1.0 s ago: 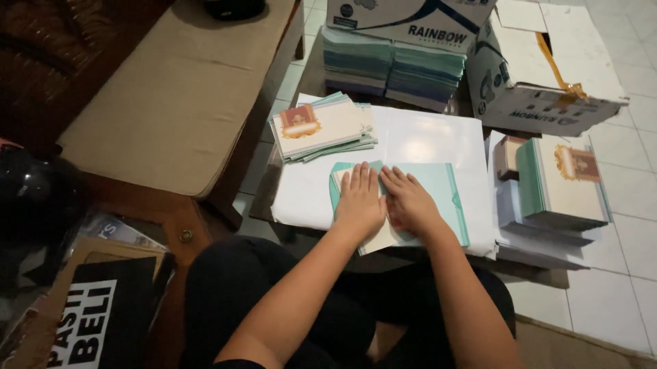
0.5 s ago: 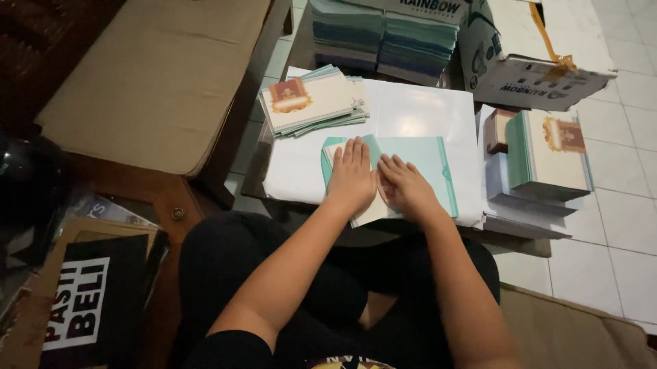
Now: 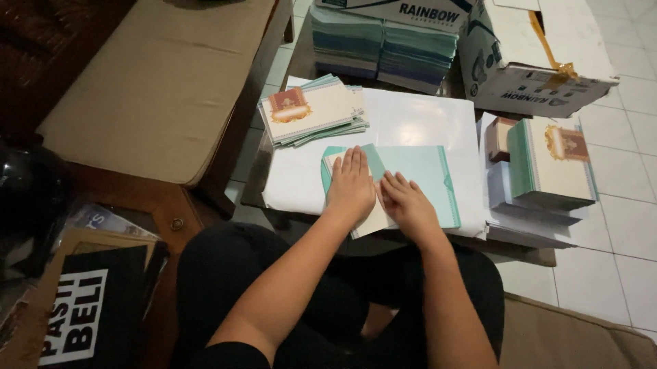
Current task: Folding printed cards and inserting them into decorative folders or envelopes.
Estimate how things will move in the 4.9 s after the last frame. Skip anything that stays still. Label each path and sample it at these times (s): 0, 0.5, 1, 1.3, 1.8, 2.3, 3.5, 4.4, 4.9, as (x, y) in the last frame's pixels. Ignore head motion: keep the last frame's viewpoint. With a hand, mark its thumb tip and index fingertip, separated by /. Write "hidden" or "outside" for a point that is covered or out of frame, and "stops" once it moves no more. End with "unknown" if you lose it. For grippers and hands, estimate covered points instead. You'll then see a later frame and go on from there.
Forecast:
cream and teal printed card: (362, 190) (368, 186) (380, 183) (370, 185) (362, 186) (361, 186) (366, 185) (396, 150) (378, 134)
left hand: (369, 179)/(362, 154) (363, 176)/(374, 153) (380, 178)/(401, 168) (379, 177)/(386, 167) (379, 181)/(378, 159) (377, 178)/(364, 155) (392, 235)/(383, 185) (363, 154)/(363, 155) (352, 162)/(345, 149)
right hand: (390, 202)/(381, 178) (393, 202)/(401, 174) (415, 188)/(411, 171) (401, 189)/(396, 172) (386, 187)/(380, 165) (384, 198)/(384, 174) (391, 177)/(383, 159) (421, 169)/(419, 162) (420, 163)/(413, 162)

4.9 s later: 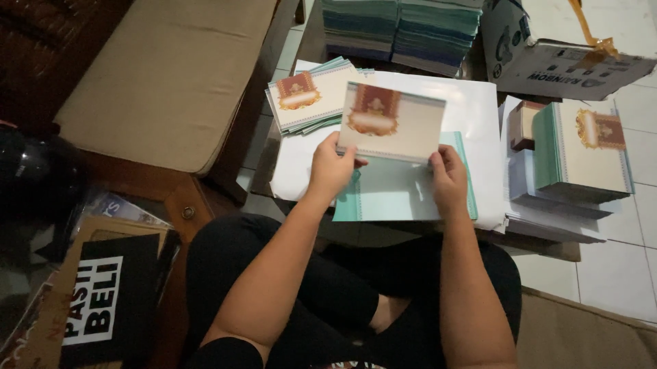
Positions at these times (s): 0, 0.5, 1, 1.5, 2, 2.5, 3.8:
cream and teal printed card: (392, 123) (325, 86) (318, 98) stops
cream and teal printed card: (402, 181) (402, 181) (402, 181) (404, 175) (409, 173) (405, 172) (382, 176)
left hand: (364, 153)/(356, 139) (300, 119)/(296, 112) (309, 129)/(269, 108) (402, 224)/(420, 188) (422, 220)/(418, 181) (417, 207)/(417, 182) (382, 161)/(362, 128)
right hand: (437, 153)/(429, 152) (410, 163)/(407, 160) (410, 167)/(407, 160) (467, 172)/(465, 169) (463, 181)/(480, 167) (451, 188)/(480, 165) (415, 191)/(408, 168)

